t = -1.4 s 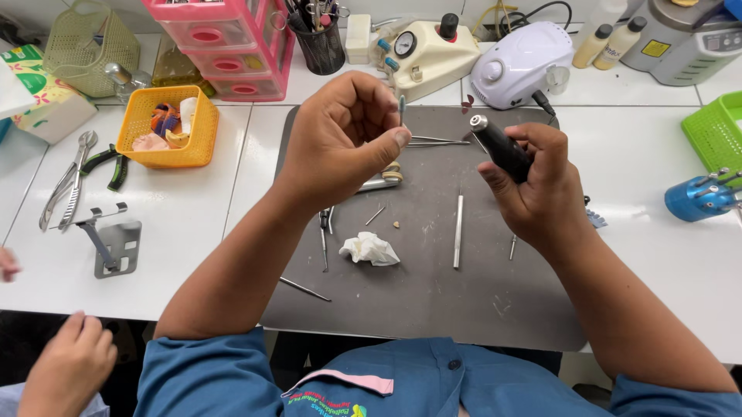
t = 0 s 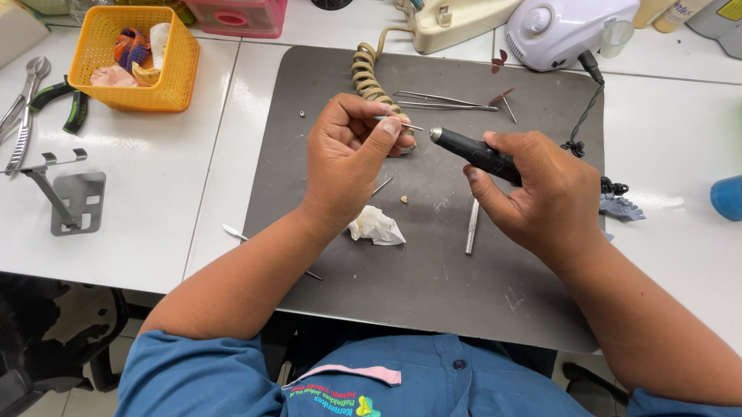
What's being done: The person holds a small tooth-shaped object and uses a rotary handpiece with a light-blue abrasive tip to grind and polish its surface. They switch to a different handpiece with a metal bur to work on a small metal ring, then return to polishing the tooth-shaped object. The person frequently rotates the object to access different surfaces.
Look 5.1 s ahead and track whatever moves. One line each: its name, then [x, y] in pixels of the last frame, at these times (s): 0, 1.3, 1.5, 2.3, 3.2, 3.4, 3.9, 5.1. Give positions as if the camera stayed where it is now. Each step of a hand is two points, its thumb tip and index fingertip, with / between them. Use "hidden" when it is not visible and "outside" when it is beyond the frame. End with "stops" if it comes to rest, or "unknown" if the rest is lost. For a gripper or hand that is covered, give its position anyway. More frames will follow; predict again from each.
black rotary handpiece: [478, 155] [435, 183] [425, 202] [630, 118] [503, 144] [499, 142] [488, 165] [497, 167]
light-blue abrasive bur: [397, 122] [380, 166] [367, 174] hidden [478, 137] [478, 134] [464, 168] [471, 171]
small beige tooth crown: [403, 199] hidden hidden hidden [437, 172] [435, 164] [441, 176] [441, 170]
left hand: [391, 121]/[386, 115] [429, 216]/[438, 175] [438, 231]/[453, 202] [392, 205]/[398, 198] [429, 176]/[429, 162] [425, 164]/[430, 153] [428, 172]/[431, 160] [435, 170]/[432, 159]
right hand: [469, 169]/[494, 143] [448, 213]/[461, 179] [438, 234]/[433, 202] [611, 107]/[611, 127] [471, 149]/[492, 141] [466, 143]/[490, 138] [438, 182]/[486, 168] [450, 182]/[498, 171]

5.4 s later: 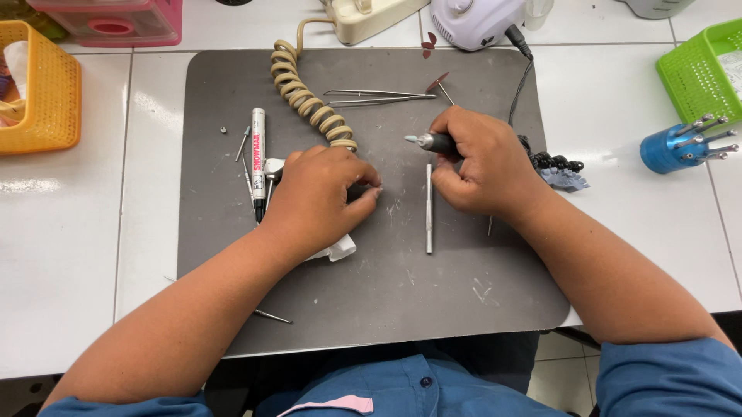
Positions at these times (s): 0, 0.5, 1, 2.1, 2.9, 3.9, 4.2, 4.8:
black rotary handpiece: [442, 144] [422, 135] [434, 137] [435, 183] [430, 183] [442, 180] [436, 185] [431, 188]
light-blue abrasive bur: [412, 138] [375, 117] [392, 104] [411, 192] [408, 193] [426, 188] [416, 194] [409, 197]
left hand: [373, 196]/[372, 186] [370, 206]/[368, 191] [367, 209]/[364, 198] [386, 195]/[385, 184] [389, 193]/[390, 186] [384, 194]/[386, 183] [386, 207]/[380, 199] [386, 209]/[382, 199]
right hand: [439, 162]/[440, 141] [418, 154]/[424, 122] [425, 154]/[433, 128] [390, 210]/[440, 186] [389, 206]/[438, 184] [394, 204]/[437, 182] [392, 211]/[434, 184] [389, 211]/[435, 188]

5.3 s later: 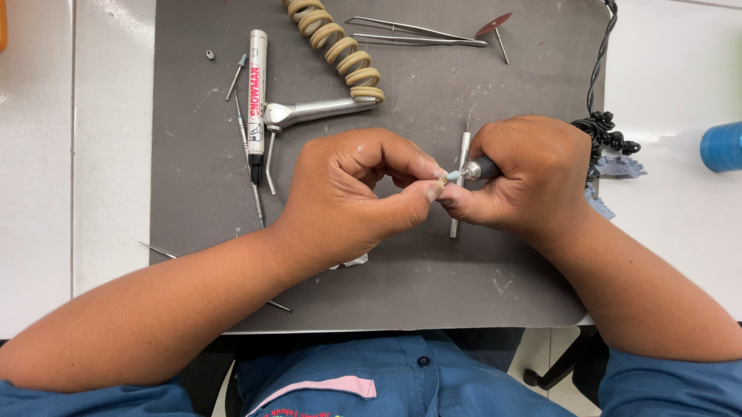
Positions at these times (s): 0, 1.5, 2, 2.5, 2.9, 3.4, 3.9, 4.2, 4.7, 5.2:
black rotary handpiece: [483, 168] [487, 172] [489, 174] [479, 180] [479, 181] [479, 181] [478, 182] stops
light-blue abrasive bur: [453, 176] [456, 178] [459, 180] [448, 189] [447, 188] [447, 188] [447, 188] [447, 189] [454, 192] [453, 195]
small beige tooth crown: [443, 181] [440, 182] [443, 195] [440, 198] [441, 197] [441, 196] [440, 194] [439, 194] [445, 201] [444, 202]
left hand: [433, 192]/[431, 180] [428, 191]/[424, 178] [432, 205]/[422, 195] [429, 207]/[412, 203] [429, 208]/[415, 205] [432, 207]/[415, 201] [432, 205]/[415, 199] [432, 203]/[417, 200] [431, 212]/[428, 198] [430, 210]/[422, 200]
right hand: [429, 193]/[487, 171] [429, 201]/[484, 171] [432, 214]/[486, 171] [424, 215]/[492, 180] [425, 216]/[492, 181] [426, 214]/[495, 183] [425, 212]/[490, 181] [425, 212]/[490, 183] [428, 220]/[485, 181] [426, 218]/[483, 185]

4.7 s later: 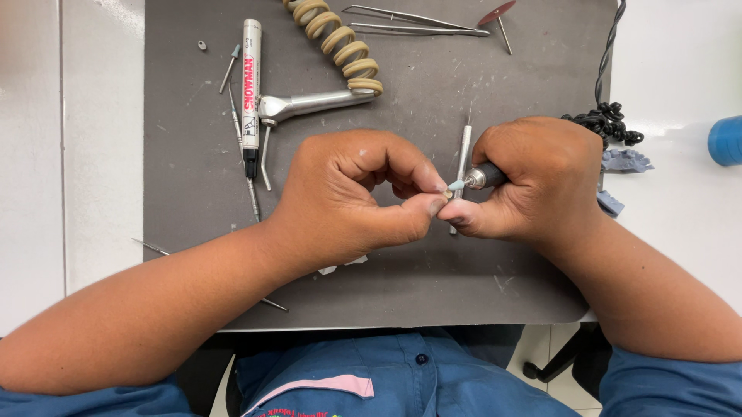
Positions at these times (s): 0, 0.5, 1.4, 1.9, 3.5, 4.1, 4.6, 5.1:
black rotary handpiece: [488, 176] [486, 179] [508, 153] [505, 190] outside [600, 149] [623, 7] [500, 158]
light-blue abrasive bur: [457, 185] [455, 188] [480, 159] [480, 218] hidden [556, 138] [519, 148] [469, 163]
small beige tooth crown: [448, 195] [446, 196] [436, 150] [440, 151] [422, 168] [415, 164] [420, 150] [433, 160]
blue-gray dental model: [626, 161] [626, 161] [626, 161] [626, 161] [626, 161] [570, 131] [513, 76] [513, 76]
blue-gray dental model: [610, 203] [610, 203] [610, 203] [610, 203] [610, 203] [572, 153] [469, 105] [469, 105]
left hand: [432, 207]/[429, 192] [431, 205]/[422, 195] [427, 156]/[434, 139] [426, 158]/[441, 145] [415, 176]/[419, 161] [408, 172]/[413, 159] [415, 160]/[418, 141] [426, 169]/[431, 146]
right hand: [429, 215]/[489, 174] [427, 214]/[487, 179] [447, 172]/[499, 152] [440, 164]/[459, 147] [646, 218]/[689, 121] [554, 181]/[579, 115] [568, 24]/[582, 23] [420, 196]/[496, 151]

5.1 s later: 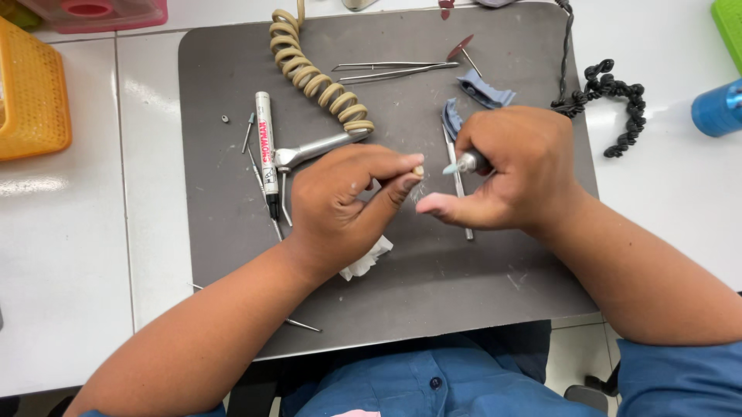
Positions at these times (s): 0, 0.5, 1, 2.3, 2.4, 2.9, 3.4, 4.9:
black rotary handpiece: [475, 160] [460, 171] [456, 173] stops
light-blue abrasive bur: [451, 168] [436, 183] stops
small beige tooth crown: [419, 170] [427, 182] [425, 186] stops
left hand: [415, 179]/[415, 160] [425, 193]/[422, 172] [423, 195]/[419, 175] [419, 197]/[417, 184] [419, 198]/[417, 185] [418, 197]/[414, 183] stops
right hand: [416, 202]/[473, 155] [410, 211]/[468, 170] [409, 215]/[465, 172] [410, 217]/[467, 173] [410, 218]/[467, 173] [410, 218]/[463, 170] stops

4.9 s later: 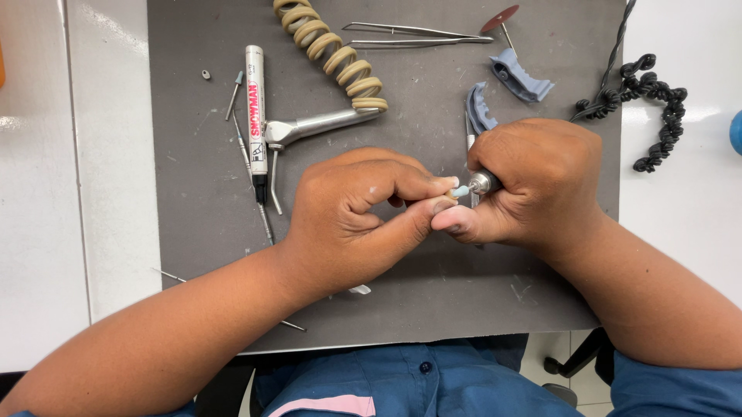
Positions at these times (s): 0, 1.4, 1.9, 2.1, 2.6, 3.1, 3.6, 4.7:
light-blue abrasive bur: [461, 191] [462, 195] [461, 193] [461, 192] [461, 192] [460, 193] [471, 203] [465, 202]
left hand: [438, 206]/[439, 191] [441, 212]/[441, 195] [437, 208]/[439, 192] [434, 205]/[436, 191] [438, 208]/[438, 192] [436, 208]/[437, 193] [448, 223]/[441, 201] [445, 224]/[439, 201]
right hand: [427, 224]/[491, 177] [426, 231]/[488, 180] [425, 224]/[486, 178] [424, 223]/[487, 178] [424, 226]/[489, 179] [425, 224]/[488, 178] [431, 245]/[495, 185] [426, 238]/[487, 184]

